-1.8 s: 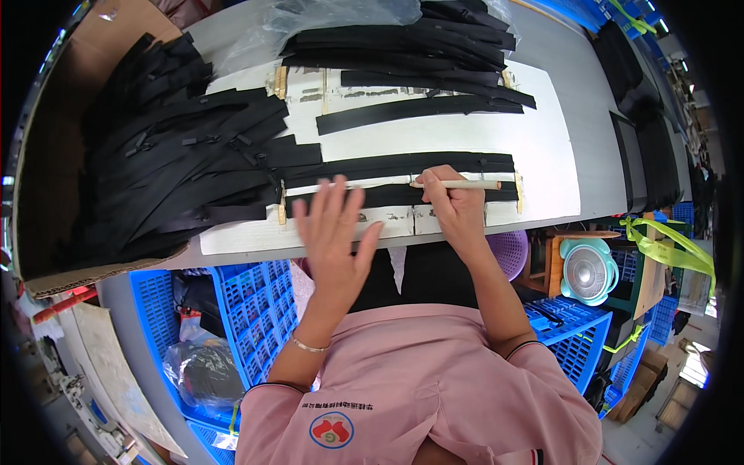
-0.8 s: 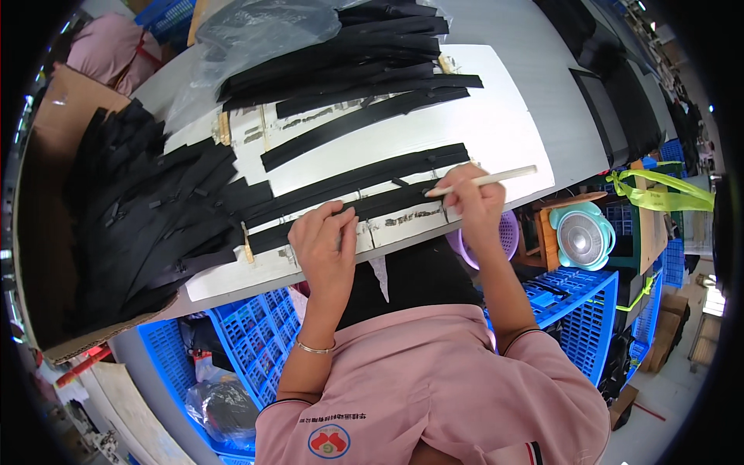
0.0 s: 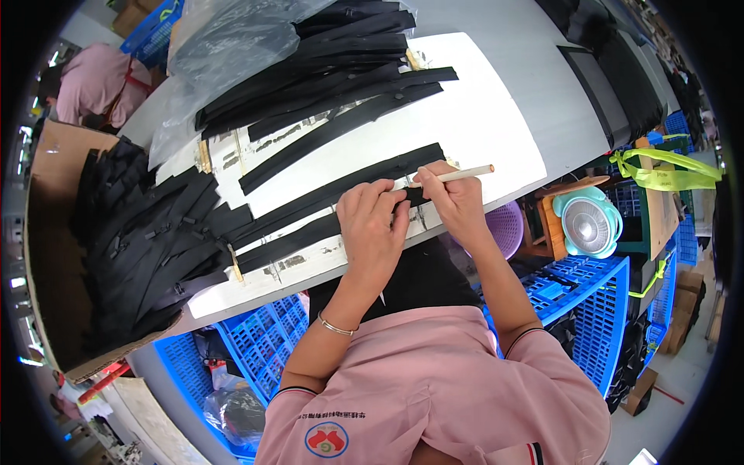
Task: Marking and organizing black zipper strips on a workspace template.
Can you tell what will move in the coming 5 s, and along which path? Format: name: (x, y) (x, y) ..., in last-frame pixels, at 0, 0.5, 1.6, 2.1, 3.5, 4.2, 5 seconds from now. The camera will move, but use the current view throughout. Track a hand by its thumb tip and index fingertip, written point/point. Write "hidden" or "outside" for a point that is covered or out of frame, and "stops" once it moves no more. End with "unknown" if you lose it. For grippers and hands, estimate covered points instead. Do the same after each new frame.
white marking pencil: (451, 176) (447, 181) (392, 147) (438, 232) (476, 203) (479, 206) (343, 218)
black zipper strip: (331, 224) (329, 225) (362, 137) (373, 139) stops
black zipper strip: (337, 188) (337, 188) (336, 153) (323, 150) stops
black zipper strip: hidden hidden (238, 243) (312, 234) (343, 200) (337, 214) (329, 224)
bunch of black zipper strips: (163, 242) (163, 242) (163, 242) (163, 242) (170, 236) (177, 230) (177, 230)
left hand: (404, 206)/(401, 195) (400, 208)/(397, 197) (312, 219)/(314, 203) (375, 212)/(379, 188) (224, 244)/(218, 230) (295, 269)/(270, 238) (302, 275)/(275, 248)
right hand: (423, 172)/(418, 183) (424, 184)/(422, 195) (376, 151)/(374, 127) (418, 227)/(417, 200) (464, 191)/(457, 174) (464, 193)/(459, 176) (310, 223)/(300, 222)

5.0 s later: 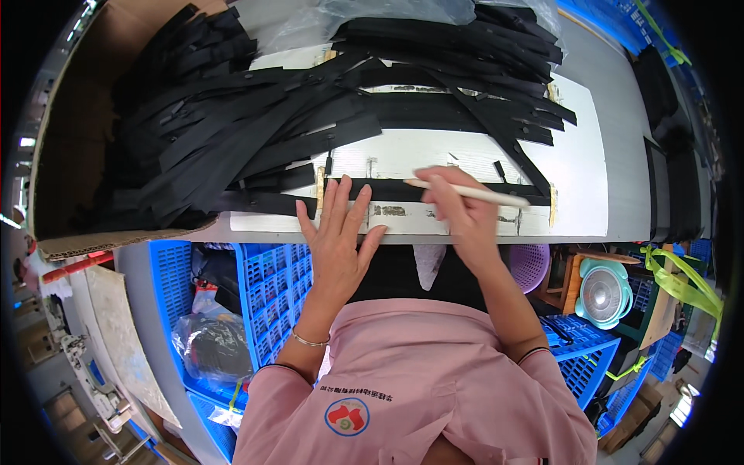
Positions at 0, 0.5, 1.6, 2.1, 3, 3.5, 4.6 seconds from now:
white marking pencil: (467, 192) (421, 181) (501, 189) (495, 189) (536, 245) (525, 241) (553, 204)
right hand: (434, 181)/(418, 175) (388, 179)/(381, 176) (474, 177)/(463, 181) (469, 176)/(458, 182) (525, 213)/(536, 196) (512, 221)/(527, 201) (532, 191)/(521, 197)

